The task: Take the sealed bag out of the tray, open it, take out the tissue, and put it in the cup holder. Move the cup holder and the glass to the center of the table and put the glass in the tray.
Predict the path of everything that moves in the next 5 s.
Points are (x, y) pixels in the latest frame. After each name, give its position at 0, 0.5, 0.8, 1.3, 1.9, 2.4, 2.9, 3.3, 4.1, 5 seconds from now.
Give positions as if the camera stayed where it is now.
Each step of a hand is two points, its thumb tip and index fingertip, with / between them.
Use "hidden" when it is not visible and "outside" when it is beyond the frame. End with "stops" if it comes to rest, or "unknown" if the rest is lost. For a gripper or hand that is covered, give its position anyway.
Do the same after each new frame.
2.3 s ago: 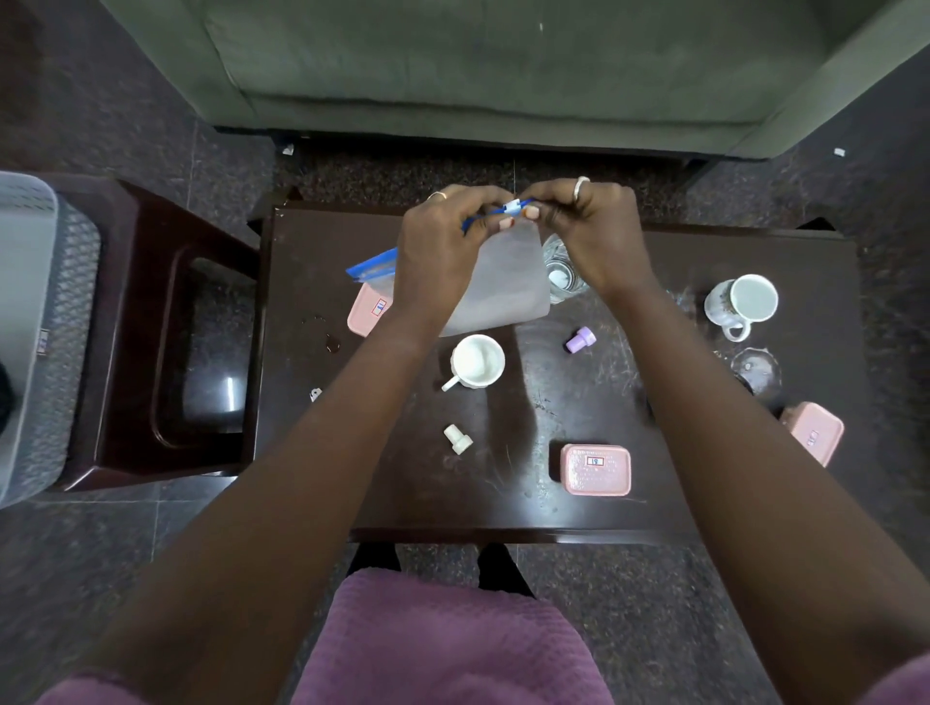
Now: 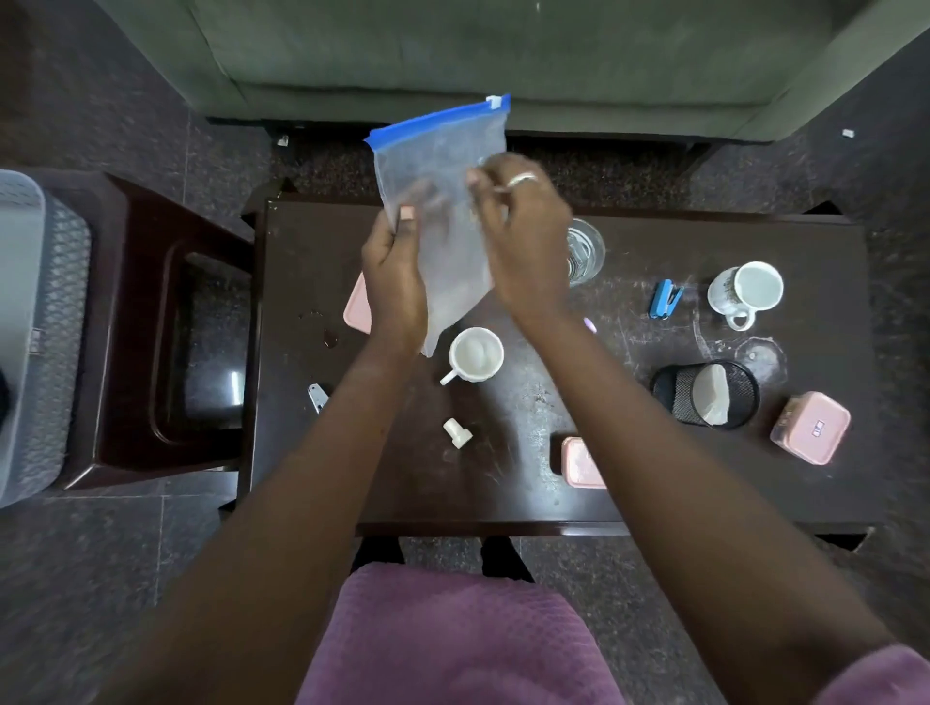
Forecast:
clear zip bag with blue seal: (443, 218) (442, 260) (458, 269) (435, 272) (364, 295) (320, 255) (307, 239) (318, 242) (312, 250) (312, 250)
clear drinking glass: (580, 254) (580, 254) (580, 254) (580, 254) (580, 254) (580, 254) (580, 254) (580, 254) (580, 254) (618, 247)
black mesh holder with tissue: (706, 394) (706, 394) (706, 394) (706, 394) (706, 394) (706, 394) (706, 394) (706, 394) (706, 394) (634, 256)
left hand: (408, 214)/(425, 196) (362, 219)/(386, 223) (408, 295)/(353, 220) (357, 263)/(356, 257) (267, 273)/(271, 271) (228, 239)/(230, 243) (268, 236)/(220, 230) (295, 235)/(244, 211) (605, 296)/(595, 248) (586, 285)/(558, 207)
right hand: (471, 177)/(472, 178) (519, 235)/(526, 206) (527, 239)/(530, 215) (507, 238)/(510, 231) (400, 290)/(437, 232) (370, 246)/(388, 242) (367, 230)/(371, 219) (394, 237)/(398, 229) (650, 377)/(718, 337) (614, 290)/(626, 216)

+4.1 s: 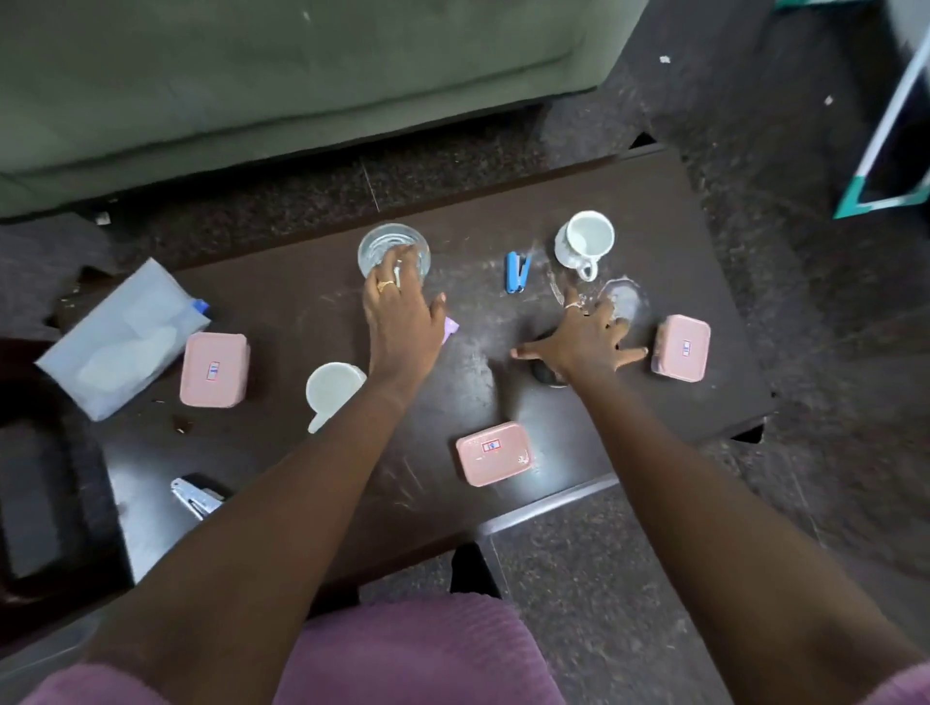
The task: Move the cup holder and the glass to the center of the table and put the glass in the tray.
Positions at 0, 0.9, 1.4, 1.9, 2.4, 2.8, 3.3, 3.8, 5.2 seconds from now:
black mesh holder with tissue: (551, 369) (455, 244) (444, 237) (440, 239) (447, 238) stops
white mug with gold pattern: (334, 390) (334, 390) (334, 390) (334, 390) (334, 390) (348, 382) (343, 384) (334, 382) outside
white mug with grey pattern: (586, 240) (586, 240) (586, 240) (586, 240) (586, 240) (583, 237) (579, 237) (505, 342) outside
left hand: (437, 293)/(410, 250) (425, 285)/(371, 216) (412, 270)/(353, 209) (410, 271)/(351, 209) (405, 293)/(322, 245) (390, 399)/(328, 356) (366, 398)/(317, 367) (356, 400)/(307, 366) outside
right hand: (513, 355)/(566, 295) (451, 282)/(439, 206) (436, 270)/(434, 192) (429, 274)/(432, 195) (452, 273)/(458, 203) (556, 263)/(591, 214) (563, 249)/(601, 204) (497, 369)/(511, 314) outside

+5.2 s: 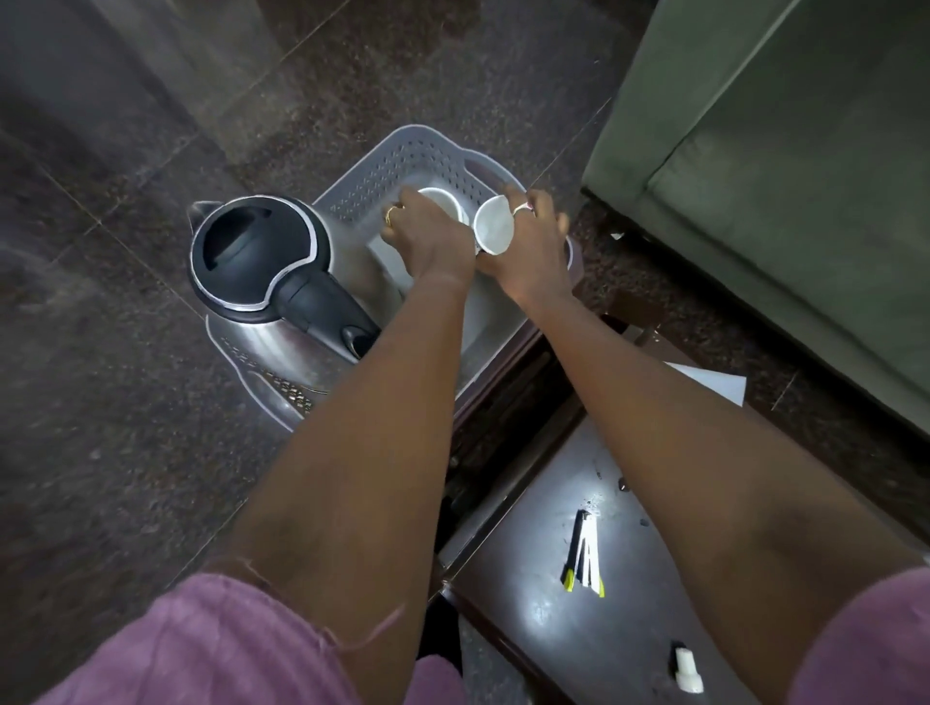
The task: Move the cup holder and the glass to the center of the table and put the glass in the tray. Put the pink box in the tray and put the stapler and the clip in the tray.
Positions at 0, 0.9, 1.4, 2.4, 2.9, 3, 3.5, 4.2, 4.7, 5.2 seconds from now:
white mug with gold pattern: (439, 208) (406, 206) (383, 196) (378, 218) stops
white mug with grey pattern: (496, 225) (456, 198) (432, 189) (440, 198) stops
pink lidded box: (703, 491) (703, 491) (703, 491) (703, 491) (703, 491) (703, 491) (714, 492) (675, 367) (476, 263) (444, 249)
pink lidded box: outside outside outside outside outside outside (776, 698) (740, 463) (533, 233) (491, 244)
left hand: (452, 227)/(407, 192) (406, 218)/(377, 192) (380, 207)/(354, 182) (694, 465)/(711, 411) (738, 570)/(740, 512) (743, 580)/(750, 521) (710, 523)/(704, 456) (681, 406)/(635, 323) (470, 287)/(446, 249) (437, 264)/(411, 243)
right hand: (468, 246)/(505, 186) (435, 214)/(471, 169) (443, 197)/(448, 171) (780, 463)/(800, 434) outside outside outside/(799, 668) (729, 512)/(785, 441) (517, 281)/(566, 211) (489, 274)/(520, 223)

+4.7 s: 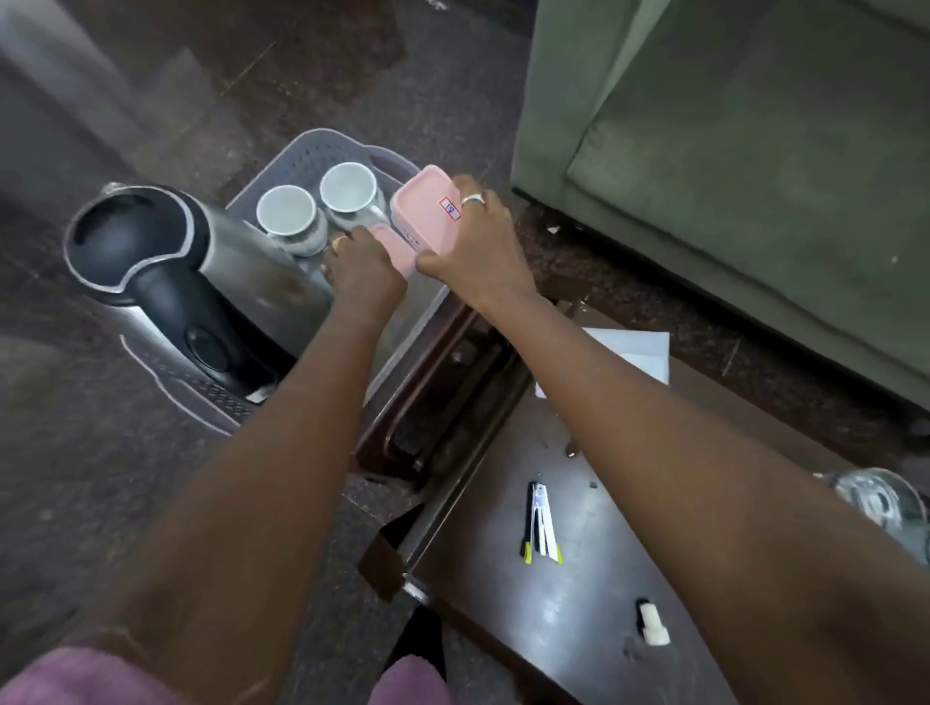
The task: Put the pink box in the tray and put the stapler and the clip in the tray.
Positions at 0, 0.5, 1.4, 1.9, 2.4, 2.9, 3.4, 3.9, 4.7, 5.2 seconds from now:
pink lidded box: (389, 249) (360, 241) (344, 258) stops
pink lidded box: (430, 209) (406, 231) (420, 229) stops
pink lidded box: outside outside outside outside outside outside (816, 602) (478, 325) (380, 287) (388, 286)
left hand: (387, 272)/(361, 240) (355, 257)/(329, 240) (530, 330)/(529, 292) (808, 627)/(828, 593) outside outside (770, 545)/(758, 532) (418, 302)/(417, 297) (376, 319)/(361, 312) (539, 458)/(521, 428)
right hand: (417, 252)/(455, 184) (405, 259)/(429, 209) (560, 347)/(566, 330) (836, 662)/(829, 644) outside outside (754, 616)/(794, 583) (469, 372)/(492, 324) (418, 282)/(410, 272) (591, 446)/(587, 426)

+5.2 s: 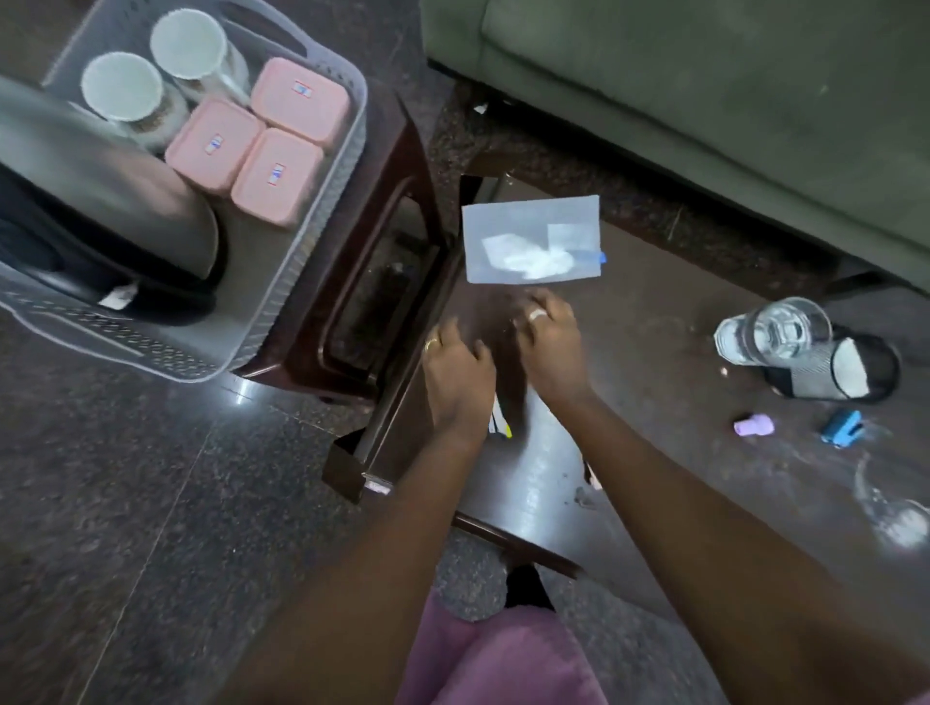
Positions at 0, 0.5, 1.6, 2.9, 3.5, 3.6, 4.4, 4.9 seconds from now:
silver and yellow stapler: (498, 420) (485, 383) (590, 383) (228, 307) (234, 329) (237, 306) stops
small blue stapler: (843, 427) (843, 427) (808, 453) (270, 215) (273, 260) stops
left hand: (474, 341)/(453, 315) (506, 402)/(471, 386) (586, 400)/(585, 366) (267, 241)/(254, 212) (235, 280)/(204, 214) (247, 298)/(212, 229) (540, 438)/(555, 406) (621, 465)/(584, 442)
right hand: (524, 321)/(520, 303) (702, 455)/(702, 451) (803, 483)/(803, 475) (302, 218)/(272, 180) (280, 238)/(259, 239) (284, 240)/(273, 245) (655, 421)/(634, 404) (723, 454)/(742, 424)

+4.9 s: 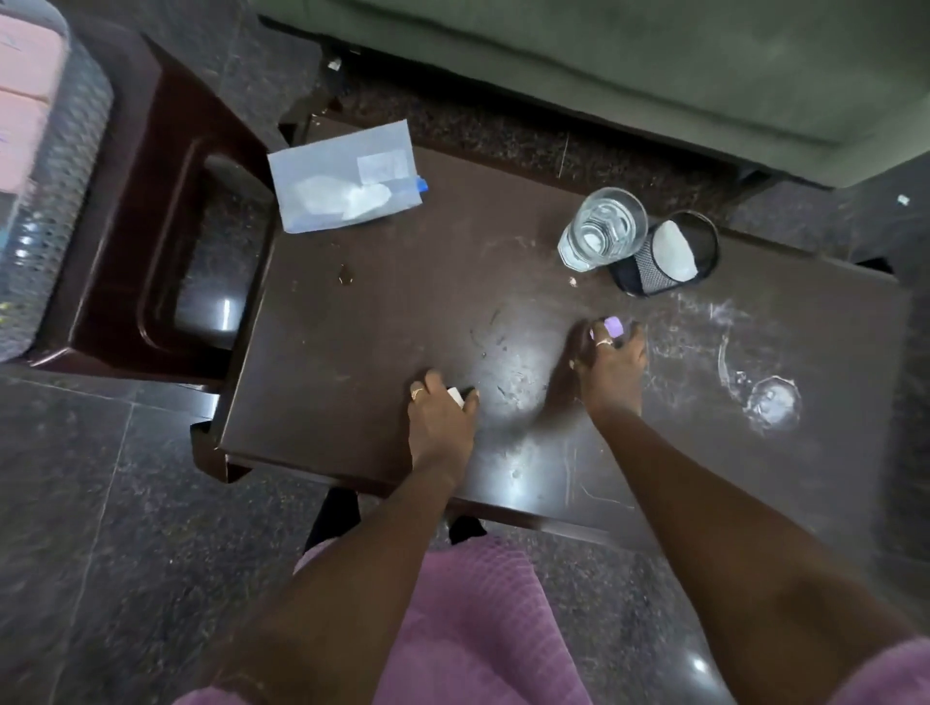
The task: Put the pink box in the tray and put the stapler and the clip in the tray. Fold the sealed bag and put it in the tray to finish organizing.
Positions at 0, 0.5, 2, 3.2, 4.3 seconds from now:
clear zip bag with blue seal: (346, 177) (346, 177) (346, 177) (345, 176) outside
small purple plastic stamp: (610, 329) (561, 349) outside outside hidden
left hand: (475, 390)/(439, 376) (467, 383)/(444, 367) outside (287, 185)/(285, 183) outside
right hand: (579, 361)/(595, 329) (552, 357)/(551, 346) outside (390, 185)/(416, 170) (29, 3)/outside

